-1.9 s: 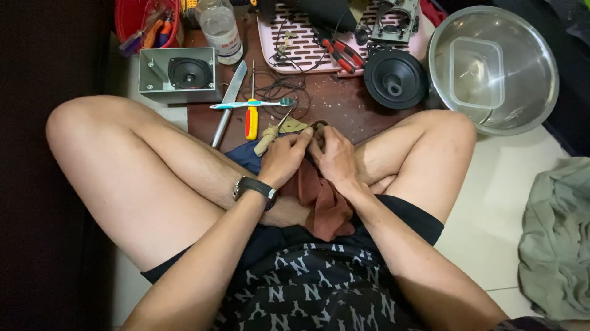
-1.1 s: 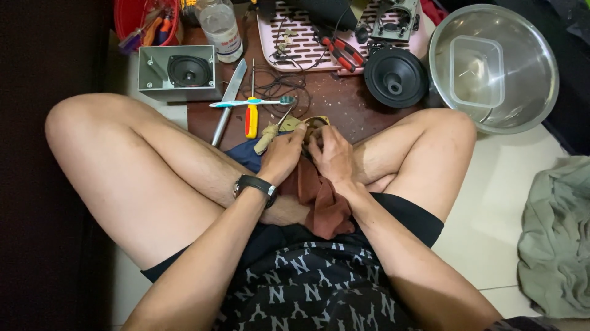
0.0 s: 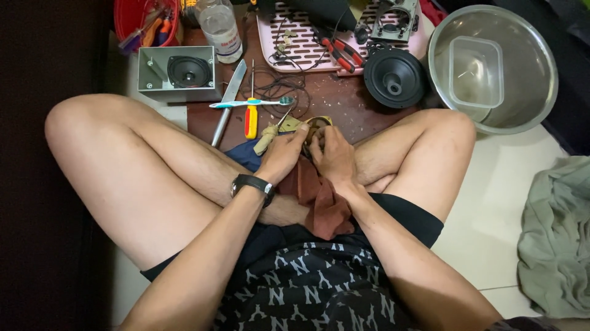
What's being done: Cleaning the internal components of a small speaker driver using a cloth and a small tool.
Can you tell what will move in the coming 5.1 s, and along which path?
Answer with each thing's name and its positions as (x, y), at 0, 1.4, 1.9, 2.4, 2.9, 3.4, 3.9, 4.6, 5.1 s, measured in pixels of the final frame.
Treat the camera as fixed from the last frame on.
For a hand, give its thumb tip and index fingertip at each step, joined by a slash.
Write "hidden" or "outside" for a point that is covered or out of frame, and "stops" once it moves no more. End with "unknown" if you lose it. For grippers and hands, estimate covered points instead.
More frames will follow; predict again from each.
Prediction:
left hand: (310, 122)/(307, 140) (313, 122)/(311, 127) (317, 123)/(316, 131) (321, 122)/(316, 126) (321, 120)/(320, 126) (316, 115)/(313, 125) (320, 118)/(317, 122) (309, 102)/(299, 124) (312, 110)/(308, 132)
right hand: (314, 139)/(319, 138) (307, 139)/(309, 137) (310, 142)/(316, 141) (309, 141)/(315, 140) (310, 140)/(316, 140) (309, 140)/(312, 141) (311, 142)/(316, 140) (317, 127)/(313, 132) (317, 129)/(318, 126)

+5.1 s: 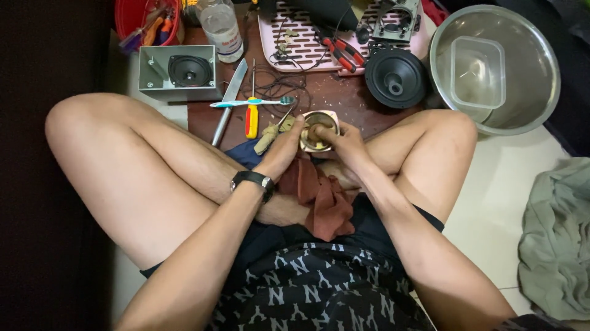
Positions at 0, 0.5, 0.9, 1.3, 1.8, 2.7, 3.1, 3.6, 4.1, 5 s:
small brass speaker driver: (319, 131) (333, 125) (332, 128) (332, 128) (332, 128) (327, 132) (321, 136) (320, 139) (325, 133) (332, 129)
teal and white toothbrush: (253, 102) (256, 101) (287, 91) (307, 134) (317, 150) (311, 148) (305, 146) (295, 142) (293, 136) (324, 161)
left hand: (312, 110)/(308, 133) (284, 110)/(278, 106) (279, 107)/(280, 99) (299, 145)/(310, 132) (314, 164)/(324, 147) (303, 161)/(321, 149) (298, 158)/(313, 150) (287, 150)/(300, 150) (293, 137)/(308, 131) (319, 165)/(330, 151)
right hand: (317, 129)/(319, 126) (357, 113)/(327, 116) (349, 113)/(322, 115) (352, 112)/(326, 114) (349, 114)/(327, 116) (343, 114)/(319, 122) (335, 116)/(311, 128) (330, 117)/(308, 129) (339, 113)/(315, 120) (349, 112)/(326, 114)

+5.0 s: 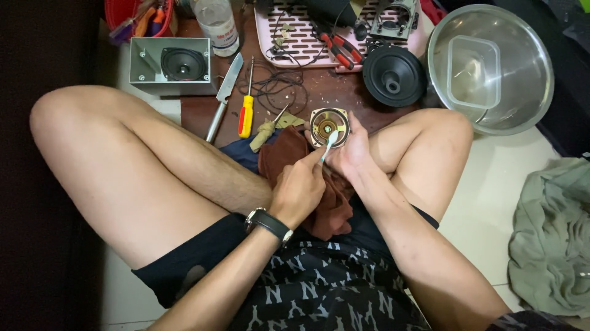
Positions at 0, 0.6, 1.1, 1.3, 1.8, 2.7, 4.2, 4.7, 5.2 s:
small brass speaker driver: (329, 128) (325, 130) (326, 128) (327, 130) (326, 126) (319, 130) (317, 131) (314, 133) (311, 134)
teal and white toothbrush: (322, 161) (318, 159) (311, 158) (311, 157) (282, 119) stops
left hand: (317, 165)/(327, 150) (316, 158)/(323, 148) (310, 156)/(316, 148) (310, 154)/(318, 145) (282, 119)/(288, 109) (300, 135)/(299, 132) (296, 124)/(292, 124) (298, 129)/(298, 133) (294, 128)/(296, 130)
right hand: (347, 111)/(323, 112) (341, 114)/(318, 115) (344, 111)/(318, 115) (344, 112)/(319, 116) (348, 106)/(326, 114) (345, 110)/(320, 119) (337, 111)/(308, 121) (317, 119)/(313, 124) (305, 129)/(307, 123)

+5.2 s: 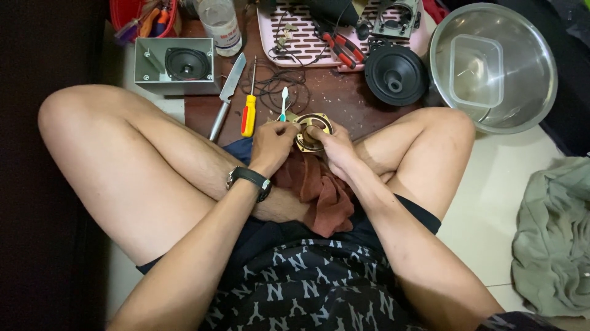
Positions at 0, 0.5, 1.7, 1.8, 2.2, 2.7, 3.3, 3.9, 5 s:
small brass speaker driver: (313, 132) (307, 125) (309, 128) (309, 128) (313, 128) (328, 123) (326, 126) (322, 131) (314, 125)
left hand: (296, 127)/(298, 129) (289, 118)/(295, 125) (292, 116)/(295, 123) (292, 117)/(295, 123) (297, 115)/(300, 123) (320, 132)/(309, 115) (322, 127)/(311, 119) (315, 124)/(308, 123) (308, 116)/(298, 145)
right hand: (307, 128)/(309, 122) (318, 120)/(312, 118) (305, 130)/(308, 118) (304, 130)/(306, 119) (311, 129)/(311, 117) (321, 131)/(316, 136) (318, 128)/(320, 141) (313, 128)/(310, 145) (338, 116)/(315, 110)

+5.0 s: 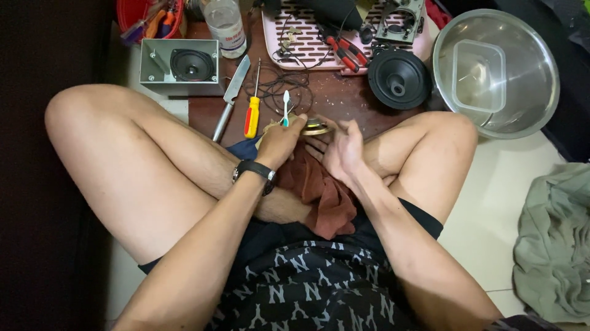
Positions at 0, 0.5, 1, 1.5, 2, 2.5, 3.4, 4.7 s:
small brass speaker driver: (316, 127) (339, 133) (335, 136) (331, 137) (335, 136) (337, 137) (338, 136) (341, 134)
steel knife: (230, 99) (230, 99) (230, 99) (233, 90) (252, 91) (299, 127) (299, 159) (311, 177)
yellow and red screwdriver: (254, 110) (254, 110) (257, 107) (260, 99) (258, 109) stops
left hand: (311, 118)/(300, 146) (272, 120)/(262, 119) (276, 137)/(270, 133) (261, 108)/(251, 102) (256, 105)/(244, 97) (305, 127)/(302, 134) (320, 142)/(309, 154) (328, 143)/(326, 167)
right hand: (340, 119)/(318, 113) (356, 110)/(331, 118) (353, 115)/(327, 123) (351, 114)/(323, 125) (358, 115)/(327, 122) (360, 113)/(327, 122) (362, 107)/(327, 120) (359, 113)/(331, 115)

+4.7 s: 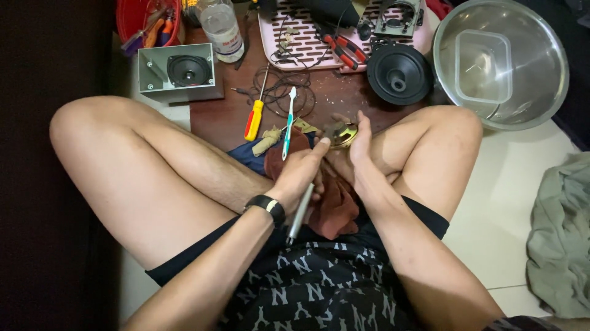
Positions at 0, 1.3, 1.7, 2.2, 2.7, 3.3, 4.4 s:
small brass speaker driver: (342, 134) (332, 137) (335, 137) (339, 136) (337, 136) (337, 138) (329, 137)
steel knife: (311, 179) (274, 165) (273, 160) (279, 153) (287, 158) (284, 159) (271, 161)
left hand: (327, 144)/(327, 168) (307, 143)/(296, 145) (309, 137)/(299, 144) (314, 130)/(306, 137) (320, 135)/(311, 157) (313, 135)/(305, 158) (310, 138)/(296, 148)
right hand: (359, 112)/(331, 115) (346, 113)/(320, 112) (347, 114)/(323, 112) (347, 115)/(328, 113) (345, 118)/(324, 114) (344, 119)/(320, 116) (344, 115)/(319, 113)

